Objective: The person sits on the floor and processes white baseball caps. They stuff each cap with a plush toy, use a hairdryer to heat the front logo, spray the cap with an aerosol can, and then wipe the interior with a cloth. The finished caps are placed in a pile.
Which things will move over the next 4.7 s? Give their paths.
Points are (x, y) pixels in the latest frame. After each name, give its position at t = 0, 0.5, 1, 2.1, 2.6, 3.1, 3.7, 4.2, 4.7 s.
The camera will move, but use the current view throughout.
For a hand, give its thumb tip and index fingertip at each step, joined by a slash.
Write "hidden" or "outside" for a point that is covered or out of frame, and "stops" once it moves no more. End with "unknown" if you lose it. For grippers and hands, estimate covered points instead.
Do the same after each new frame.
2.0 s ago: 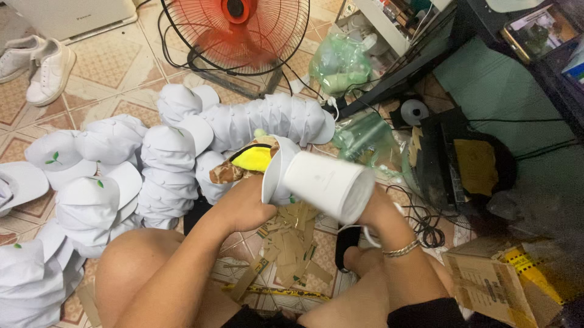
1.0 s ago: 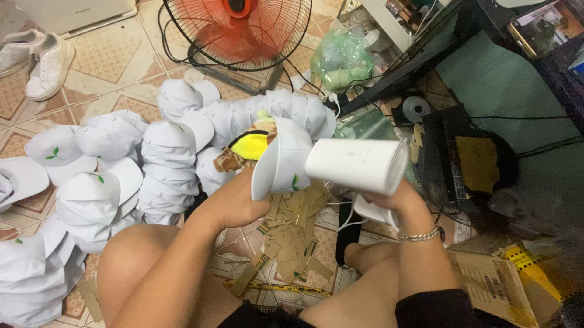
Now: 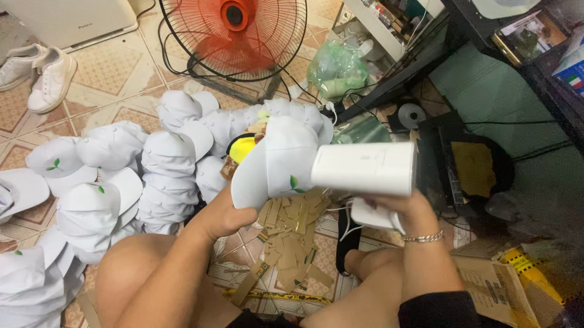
white cap with sprout logo: (278, 161) (264, 154) (265, 153) (257, 186) (254, 188) (246, 177) (251, 152) (259, 153) (255, 149)
white handheld steamer: (363, 169) (364, 173) (385, 165) (375, 177) (377, 177) (376, 177) (369, 180) (348, 179) (344, 165)
bundle of yellow, green and brown cloths: (241, 150) hidden hidden (233, 146) (233, 150) (216, 139) hidden hidden hidden
watermelon plush toy: (262, 118) hidden hidden (284, 134) (284, 133) (275, 120) hidden hidden hidden
left hand: (252, 214)/(268, 170) (225, 176)/(241, 150) (194, 171)/(231, 142) (191, 215)/(226, 179) (188, 226)/(224, 193) (170, 219)/(203, 177) (196, 186)/(221, 141) (230, 189)/(245, 151) (256, 197)/(266, 171)
right hand: (357, 187)/(358, 185) (352, 185)/(357, 180) (359, 182)/(363, 175) (358, 199)/(359, 175) (358, 201)/(357, 176) (359, 202)/(359, 184) (348, 195)/(348, 188) (335, 186)/(334, 182) (323, 184)/(324, 194)

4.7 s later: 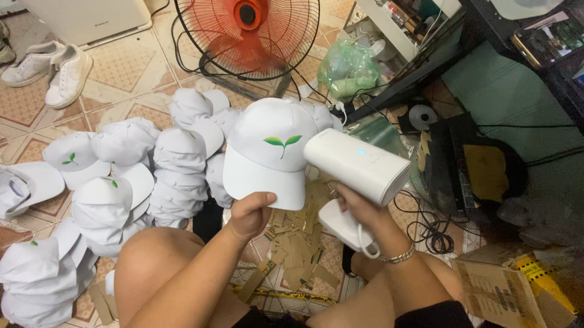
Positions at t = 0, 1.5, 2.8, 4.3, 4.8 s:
white cap with sprout logo: (268, 150) (227, 142) (288, 261) (279, 283) (281, 287)
white handheld steamer: (357, 168) outside stops
aerosol spray can: hidden (356, 187) outside outside outside
left hand: (269, 198)/(279, 172) (210, 175)/(214, 143) (265, 327)/(281, 272) outside/(293, 310) outside
right hand: (335, 186)/(336, 196) (349, 191)/(379, 200) (396, 311)/(426, 277) outside outside/(372, 300)

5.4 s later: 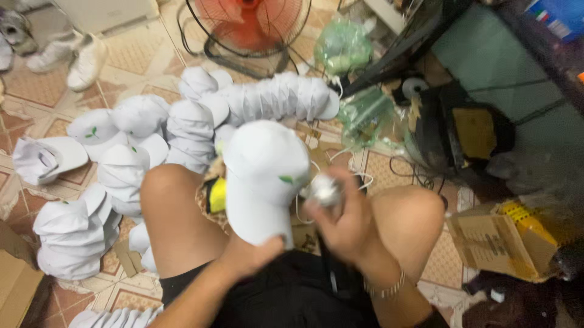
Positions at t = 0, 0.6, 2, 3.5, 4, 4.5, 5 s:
white cap with sprout logo: (265, 180) (220, 150) (240, 168) (250, 228) (329, 295) (316, 277) (303, 281)
aerosol spray can: (332, 228) (364, 157) (364, 147) stops
bundle of yellow, green and brown cloths: (214, 193) (187, 171) (211, 170) (195, 187) (275, 243) (284, 235) (290, 233)
watermelon plush toy: hidden hidden hidden hidden (295, 207) (308, 199) (302, 195)
brown cardboard strip: hidden hidden (324, 148) (402, 205) (380, 234) (333, 294) (354, 266)
left hand: (277, 236)/(278, 202) (218, 158)/(220, 154) (235, 184)/(240, 184) (234, 288)/(230, 219) outside/(308, 250) (321, 302)/(340, 278) (319, 265)/(333, 212)
right hand: (316, 198)/(333, 167) (361, 150)/(382, 149) (313, 161)/(316, 154) (399, 203)/(396, 197) (366, 239)/(367, 229) (328, 273)/(329, 244) (329, 272)/(343, 261)

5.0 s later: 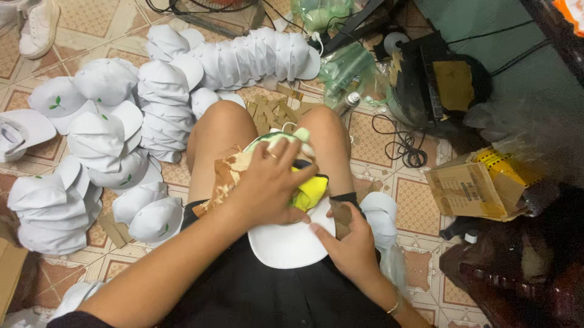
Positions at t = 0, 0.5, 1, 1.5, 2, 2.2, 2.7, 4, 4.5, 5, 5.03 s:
white cap with sprout logo: (290, 235) (297, 217) (359, 161) (315, 147) (336, 196) (335, 199) (334, 204) (299, 176) (288, 176) stops
bundle of yellow, green and brown cloths: (274, 187) (279, 197) (247, 205) (271, 178) (290, 156) stops
watermelon plush toy: (285, 146) (285, 168) (270, 163) (258, 159) (248, 156) stops
brown cardboard strip: (340, 217) (358, 226) (447, 189) (399, 206) (360, 211) (347, 213) (316, 216) (286, 189) (277, 189) stops
left hand: (306, 217)/(318, 161) (270, 206)/(271, 186) (232, 191)/(215, 159) (323, 211)/(323, 199) (294, 236)/(288, 233) (294, 241)/(290, 234) (292, 244)/(291, 235) (266, 171)/(253, 169) (251, 177)/(238, 169) (256, 182)/(239, 168) (256, 182)/(240, 168)
right hand: (316, 225)/(330, 213) (332, 214)/(345, 218) (416, 175)/(425, 181) (371, 194)/(378, 191) (324, 189)/(324, 176) (312, 199)/(314, 180) (312, 216)/(309, 205) (336, 183)/(357, 162) (305, 179)/(316, 170) (273, 195)/(265, 188) (273, 195)/(265, 188)

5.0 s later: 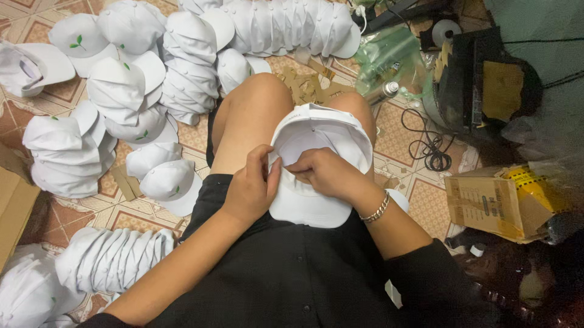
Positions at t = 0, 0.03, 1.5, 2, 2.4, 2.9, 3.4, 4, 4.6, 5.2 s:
white cap with sprout logo: (318, 164) (318, 164) (307, 180) (312, 184) (314, 176) (285, 181) (304, 123) (256, 54) (243, 79) (259, 76)
bundle of yellow, green and brown cloths: (316, 141) (316, 141) (316, 141) (316, 141) (316, 141) (316, 141) (311, 136) (307, 132) (316, 145) (316, 145)
brown cardboard strip: (299, 171) (300, 172) (306, 181) (305, 186) hidden hidden hidden hidden hidden hidden
small stack of white caps: (398, 200) (398, 200) (398, 200) (398, 200) (398, 200) (398, 200) hidden hidden hidden (371, 244)
left hand: (280, 163)/(266, 146) (280, 163)/(267, 146) (262, 183)/(290, 166) (267, 207)/(286, 175) (315, 195)/(324, 174) (292, 153)/(308, 170) (275, 112)/(274, 115) (239, 58)/(244, 58) (232, 88)/(231, 90) (222, 72)/(216, 66)
right hand: (294, 179)/(287, 170) (295, 179)/(287, 170) (362, 180)/(334, 171) (365, 193)/(345, 172) (335, 175)/(373, 145) (321, 222)/(307, 196) (323, 203)/(331, 192) (318, 129)/(324, 127) (311, 96)/(314, 90) (411, 244)/(400, 247)

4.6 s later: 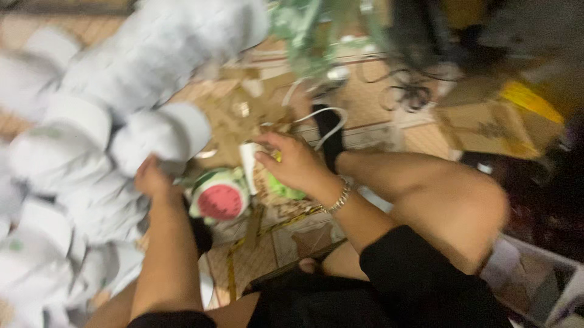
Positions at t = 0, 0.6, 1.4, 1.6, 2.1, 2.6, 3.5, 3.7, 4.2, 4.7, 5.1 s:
white cap with sprout logo: (160, 138) (184, 154) stops
watermelon plush toy: (220, 198) (220, 198) (220, 198) (220, 198) (220, 198) (220, 198) (220, 198) (220, 198) (224, 195) (283, 228) (413, 290)
white cap with sprout logo: hidden (400, 208) (548, 174) (514, 235) (359, 193) (375, 231) (368, 150) (299, 163) (134, 153) (162, 152) (342, 298)
small stack of white caps: hidden (382, 219) (520, 189) (481, 223) (374, 195) hidden hidden (338, 171) (338, 171) (338, 171) hidden
left hand: (155, 156)/(155, 156) (132, 182)/(117, 176) (298, 288)/(285, 267) outside/(452, 306) (343, 199)/(331, 179) (377, 253)/(373, 215) (328, 129)/(290, 87) (222, 201)/(197, 192) (137, 205)/(134, 193) (138, 208)/(123, 194) (314, 290)/(310, 270)
right hand: (260, 159)/(259, 143) (426, 215)/(414, 215) (521, 230)/(534, 197) (493, 295)/(534, 244) (392, 209)/(430, 193) (402, 237)/(390, 225) (439, 170)/(437, 159) (349, 183)/(340, 169) (218, 205)/(237, 171) (283, 223)/(277, 199) (441, 294)/(422, 248)

